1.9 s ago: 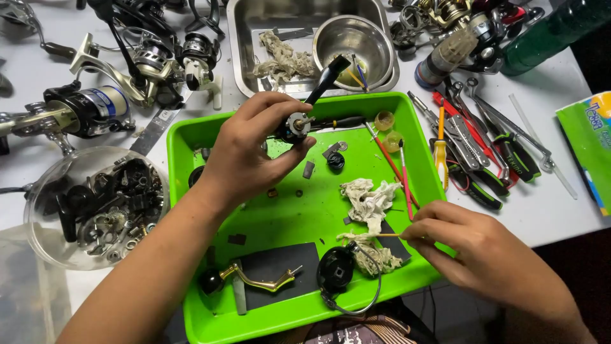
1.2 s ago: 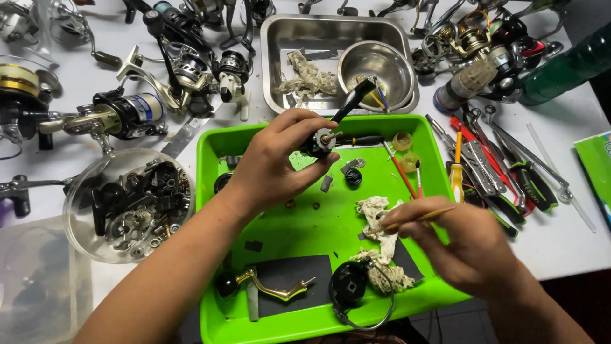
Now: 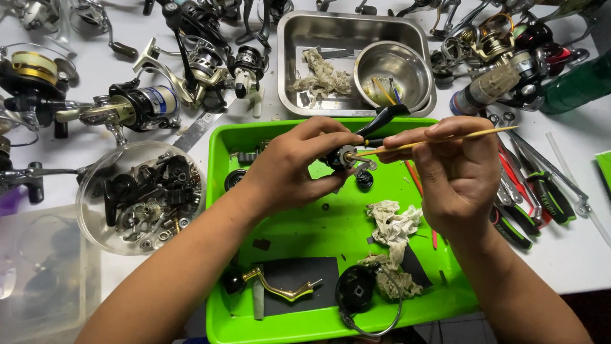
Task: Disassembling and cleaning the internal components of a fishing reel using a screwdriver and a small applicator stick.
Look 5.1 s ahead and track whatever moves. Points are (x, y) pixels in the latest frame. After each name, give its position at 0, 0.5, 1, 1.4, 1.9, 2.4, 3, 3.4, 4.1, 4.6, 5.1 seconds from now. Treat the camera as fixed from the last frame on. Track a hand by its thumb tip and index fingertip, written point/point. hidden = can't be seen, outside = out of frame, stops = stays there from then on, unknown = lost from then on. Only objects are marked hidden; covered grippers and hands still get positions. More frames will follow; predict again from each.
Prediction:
black fishing reel body: (344, 155) (343, 155) (342, 153) (342, 154) (345, 159) (345, 160) (343, 160) (342, 156) (343, 158) (333, 139) (327, 131)
thin wooden applicator stick: (435, 140) (434, 146) (428, 151) (429, 150) (430, 148) (429, 149) (433, 151) (428, 151) (447, 154) (444, 155) (386, 255)
left hand: (349, 172)/(361, 140) (350, 173)/(361, 140) (352, 171)/(360, 139) (351, 172)/(361, 140) (343, 179)/(362, 144) (343, 180)/(362, 145) (349, 178)/(361, 146) (354, 175)/(360, 144) (354, 178)/(362, 148) (347, 161)/(353, 118) (318, 128)/(330, 104)
right hand: (421, 145)/(434, 135) (418, 150)/(430, 140) (412, 157)/(426, 147) (413, 154)/(426, 146) (414, 152)/(426, 144) (410, 153)/(423, 146) (415, 154)/(432, 147) (409, 156)/(424, 147) (434, 154)/(453, 148) (433, 192)/(421, 144) (395, 222)/(385, 202)

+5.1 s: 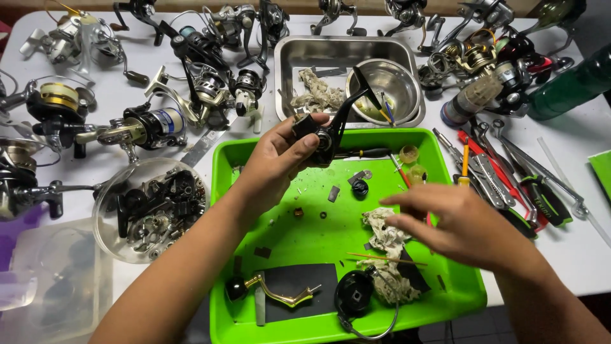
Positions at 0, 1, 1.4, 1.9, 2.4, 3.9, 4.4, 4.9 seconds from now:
black fishing reel body: (323, 143) (349, 154) (328, 183) (316, 155) (307, 148) (300, 139) (305, 147) (305, 153)
yellow and orange screwdriver: (464, 177) (464, 177) (464, 177) (464, 177) (464, 177) (464, 179) (507, 160) (358, 177)
left hand: (313, 140)/(325, 118) (290, 134)/(340, 124) (325, 179)/(339, 169) (310, 145)/(330, 135) (289, 133)/(319, 126) (279, 130)/(306, 118) (323, 155)/(325, 127) (324, 160)/(335, 136)
right hand: (390, 226)/(380, 207) (340, 113)/(334, 104) (303, 150)/(292, 142) (407, 116)/(415, 80) (530, 168)/(575, 109) (457, 201)/(468, 174) (525, 188)/(519, 150) (385, 204)/(373, 170)

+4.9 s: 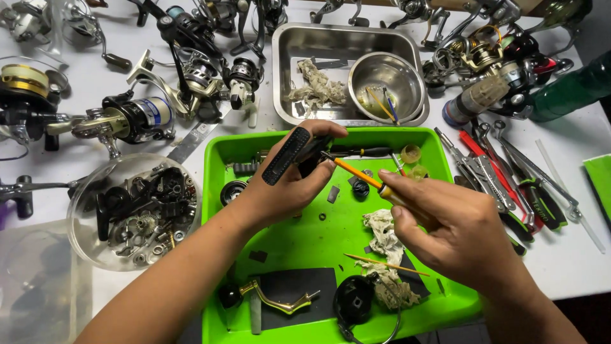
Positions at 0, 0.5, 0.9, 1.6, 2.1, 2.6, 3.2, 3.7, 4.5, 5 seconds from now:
yellow and orange screwdriver: (384, 189) (375, 188) (368, 183) (378, 188) (376, 185) stops
left hand: (330, 161)/(343, 135) (329, 161)/(342, 133) (319, 164)/(339, 135) (322, 168)/(340, 140) (319, 163)/(336, 138) (319, 163)/(336, 137) (319, 161)/(334, 138) stops
right hand: (396, 210)/(385, 173) (390, 209)/(378, 172) (381, 209)/(372, 176) (372, 201)/(380, 170) (382, 197)/(377, 177) (384, 195)/(384, 168) (386, 199)/(385, 169) (380, 200)/(387, 172) (377, 205)/(380, 161) (383, 198)/(374, 173)

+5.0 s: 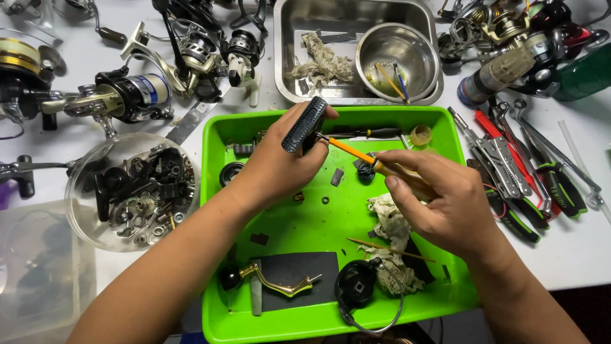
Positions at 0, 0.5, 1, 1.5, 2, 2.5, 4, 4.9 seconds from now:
yellow and orange screwdriver: (376, 164) (374, 163) (375, 165) (369, 160) (374, 161) (379, 164) (382, 163) (344, 104)
right hand: (387, 182)/(379, 156) (386, 177)/(377, 153) (387, 178)/(376, 153) (386, 189)/(372, 159) (381, 187)/(383, 147) (394, 180)/(395, 144) (391, 182)/(389, 149) (306, 140)/(326, 132)

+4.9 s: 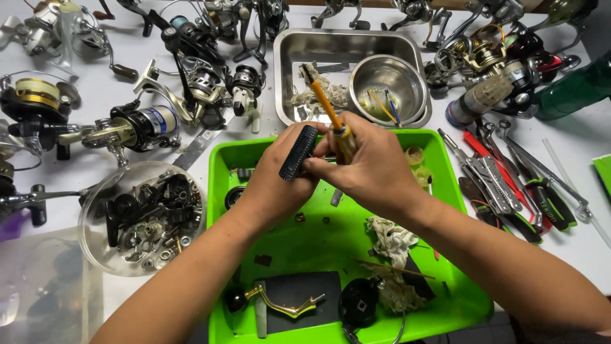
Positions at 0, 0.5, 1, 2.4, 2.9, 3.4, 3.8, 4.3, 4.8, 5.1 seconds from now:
black fishing reel body: (303, 155) (301, 153) (297, 146) (309, 156) (312, 165) (311, 162) stops
yellow and orange screwdriver: (340, 129) (367, 99) (506, 20) (385, 171) (388, 173) (384, 171) stops
left hand: (310, 165)/(327, 137) (315, 159)/(325, 136) (322, 153)/(327, 130) (330, 160)/(337, 130) (333, 164)/(338, 132) (331, 161)/(336, 132) (330, 158)/(337, 125) stops
right hand: (306, 163)/(324, 155) (343, 136)/(347, 127) (462, 41)/(481, 45) (392, 193)/(385, 161) (386, 183)/(391, 164) (392, 181)/(388, 169) (387, 181)/(384, 164) (391, 189)/(393, 164) (392, 181)/(403, 160) (399, 176)/(393, 154)

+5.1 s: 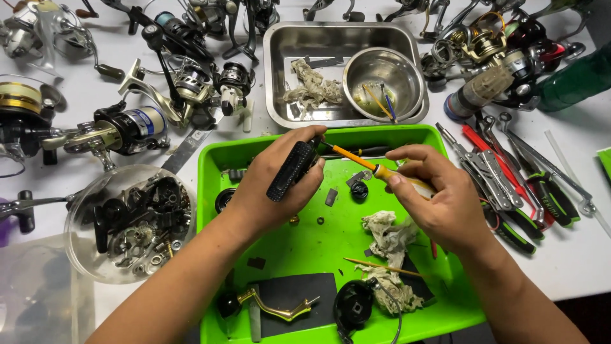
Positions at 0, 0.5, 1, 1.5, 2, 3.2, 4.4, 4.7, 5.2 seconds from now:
black fishing reel body: (301, 161) (296, 162) (298, 164) (297, 164) (298, 164) (297, 159) (292, 157) (304, 166) (312, 175)
yellow and orange screwdriver: (377, 170) (377, 171) (376, 171) (373, 172) (373, 172) (370, 167) (406, 153) (377, 136) (350, 131)
right hand: (393, 177)/(386, 155) (381, 179)/(380, 160) (378, 187)/(390, 148) (391, 182)/(384, 146) (376, 190)/(383, 144) (383, 186)/(371, 161) (407, 175)/(409, 146) (355, 148)/(351, 148) (327, 144)/(323, 150)

